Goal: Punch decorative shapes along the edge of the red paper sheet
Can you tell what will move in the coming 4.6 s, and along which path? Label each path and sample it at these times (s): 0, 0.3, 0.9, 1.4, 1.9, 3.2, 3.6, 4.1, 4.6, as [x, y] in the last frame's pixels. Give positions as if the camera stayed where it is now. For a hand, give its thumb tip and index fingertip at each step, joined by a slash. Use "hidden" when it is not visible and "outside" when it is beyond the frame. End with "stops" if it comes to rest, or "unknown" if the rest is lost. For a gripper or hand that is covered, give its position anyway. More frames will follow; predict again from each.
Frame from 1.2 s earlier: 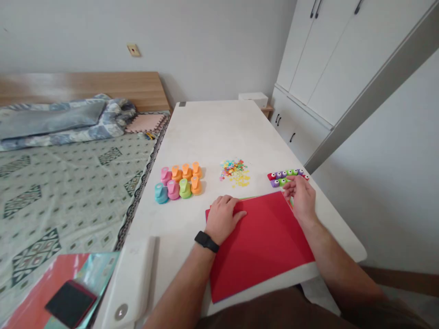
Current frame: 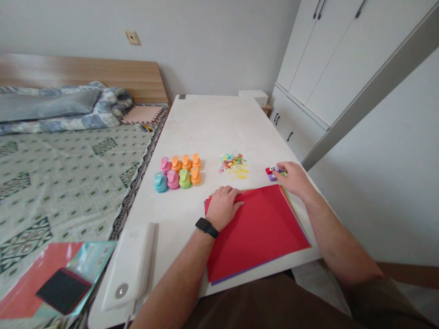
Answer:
small red craft punch: [270, 170] [270, 170] [264, 167] [262, 183] [260, 193] [292, 197] stops
left hand: [243, 202]/[241, 197] [243, 203]/[241, 196] [240, 197]/[242, 195] [241, 196]/[243, 194] [243, 200]/[240, 192] [222, 208]/[220, 206] [225, 207]/[223, 206] [227, 207]/[225, 208] [228, 209]/[226, 210]
right hand: [273, 172]/[275, 167] [271, 169]/[271, 169] [266, 167]/[267, 167] [263, 186]/[261, 180] [261, 197]/[257, 187] [294, 196]/[291, 191] stops

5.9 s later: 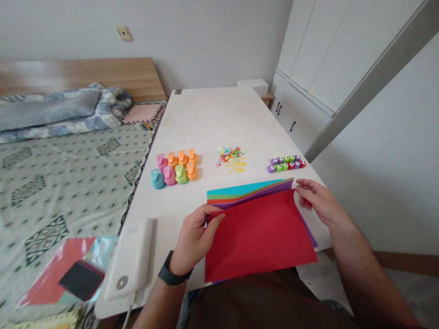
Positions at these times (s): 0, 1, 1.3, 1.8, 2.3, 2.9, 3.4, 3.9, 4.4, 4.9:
red paper sheet: [258, 235] [255, 230] [255, 231] [256, 231] [255, 225] [255, 221] [254, 210] [257, 184] stops
stack of colored paper sheets: [258, 226] [256, 227] [256, 228] [257, 228] [255, 223] [255, 219] [253, 207] [253, 181] stops
left hand: [220, 215]/[220, 215] [217, 204]/[215, 208] [218, 206]/[215, 210] [217, 209]/[216, 212] [216, 210]/[214, 209] [213, 211]/[213, 209] [205, 208]/[202, 207] [206, 211]/[202, 206] [206, 204]/[207, 197] [209, 204]/[210, 198]
right hand: [297, 188]/[296, 182] [288, 193]/[287, 190] [286, 194]/[286, 189] [286, 199]/[286, 198] [296, 196]/[294, 191] [299, 193]/[297, 180] [310, 187]/[309, 176] [307, 185]/[306, 172] [300, 182]/[297, 179] [298, 185]/[297, 180]

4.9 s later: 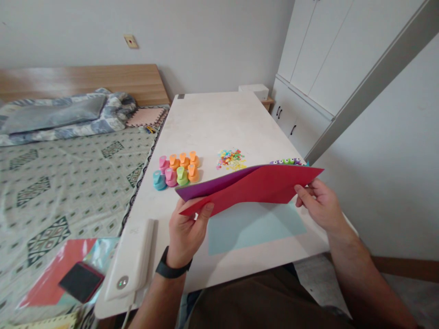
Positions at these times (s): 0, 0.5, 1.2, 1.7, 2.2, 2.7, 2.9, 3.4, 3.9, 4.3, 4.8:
red paper sheet: [254, 186] [255, 191] [255, 219] [258, 218] [257, 219] [258, 220] [258, 219] [256, 223] [255, 217] stops
stack of colored paper sheets: [252, 183] [250, 185] [254, 219] [257, 218] [257, 219] [258, 220] [258, 219] [257, 222] [256, 216] stops
left hand: [209, 205]/[210, 199] [205, 206]/[205, 202] [223, 200]/[223, 205] [218, 202]/[214, 212] [217, 203]/[212, 213] [215, 206]/[213, 213] [215, 207]/[213, 213] [213, 208]/[212, 213] [214, 203]/[213, 206] stops
right hand: [296, 187]/[295, 182] [305, 186]/[302, 183] [285, 196]/[290, 201] [286, 195]/[291, 200] [287, 196]/[290, 197] [287, 197]/[288, 192] [289, 196]/[289, 193] [292, 200]/[287, 200] [290, 194]/[289, 190] [286, 193]/[285, 187] [286, 194]/[285, 187]

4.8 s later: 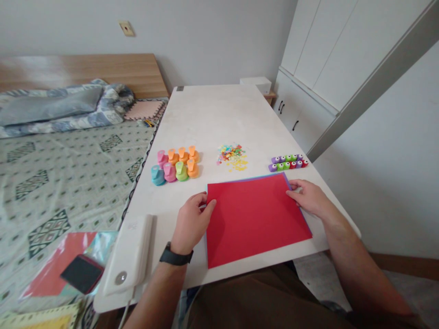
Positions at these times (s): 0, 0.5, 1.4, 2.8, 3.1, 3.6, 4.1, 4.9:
red paper sheet: [256, 217] [256, 218] [254, 219] [256, 179] stops
stack of colored paper sheets: [257, 215] [257, 217] [254, 215] [253, 174] stops
left hand: [215, 201]/[214, 204] [216, 202]/[215, 206] [214, 203]/[211, 206] [207, 199]/[208, 191] stops
right hand: [288, 191]/[287, 184] [287, 193]/[287, 184] [292, 192]/[293, 191] [303, 183]/[301, 179] [299, 184]/[298, 182] [299, 184]/[300, 185] [303, 183]/[302, 182] [317, 176]/[313, 176]

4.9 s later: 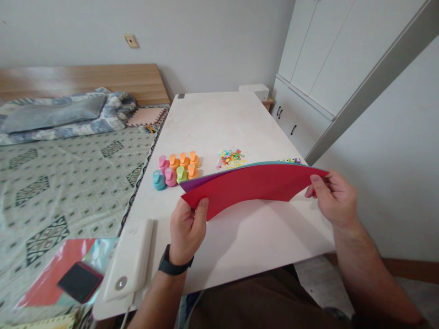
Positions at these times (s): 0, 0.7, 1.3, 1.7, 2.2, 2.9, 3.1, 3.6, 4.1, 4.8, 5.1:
small red craft punch: hidden hidden hidden hidden hidden [259, 169] [246, 168] [234, 170] [234, 176] [231, 179] [231, 178]
red paper sheet: [254, 184] [255, 204] [256, 214] [257, 214] [257, 214] [264, 213] [261, 213] [261, 208] stops
stack of colored paper sheets: [253, 181] [254, 203] [256, 214] [257, 214] [252, 216] stops
left hand: [205, 202]/[206, 195] [209, 197]/[211, 193] [219, 200]/[216, 208] [215, 201]/[212, 209] [214, 201]/[212, 208] [226, 196]/[221, 203] [228, 194]/[222, 201] [229, 193]/[225, 200] [229, 193]/[229, 199] stops
right hand: [313, 178]/[310, 179] [307, 172]/[309, 182] [283, 183]/[291, 190] [282, 181]/[288, 188] [286, 180]/[286, 180] [254, 175]/[253, 166] [242, 173]/[241, 166] [234, 171]/[233, 166] [233, 178]/[230, 172] [232, 183]/[227, 174] [231, 182]/[226, 175]

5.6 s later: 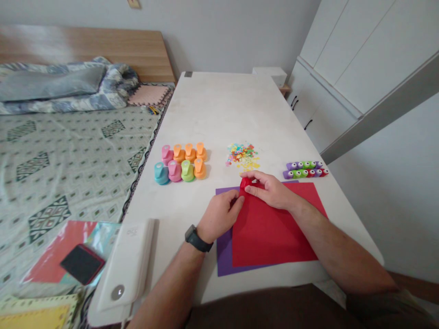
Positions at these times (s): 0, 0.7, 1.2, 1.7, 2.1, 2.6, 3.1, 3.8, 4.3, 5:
left hand: [244, 198]/[242, 207] [244, 198]/[242, 207] [244, 198]/[242, 207] [244, 197]/[243, 207] [244, 198]/[242, 207] [244, 198]/[241, 208] [244, 198]/[242, 208] [250, 195]/[247, 192] [250, 196]/[246, 192] [241, 194]/[243, 196]
right hand: [246, 189]/[241, 177] [246, 189]/[241, 179] [245, 189]/[241, 180] [244, 188]/[242, 182] [244, 188]/[242, 182] [244, 188]/[242, 184] [244, 188]/[241, 184] [242, 193]/[238, 188] [242, 193]/[238, 188] [244, 186]/[239, 178]

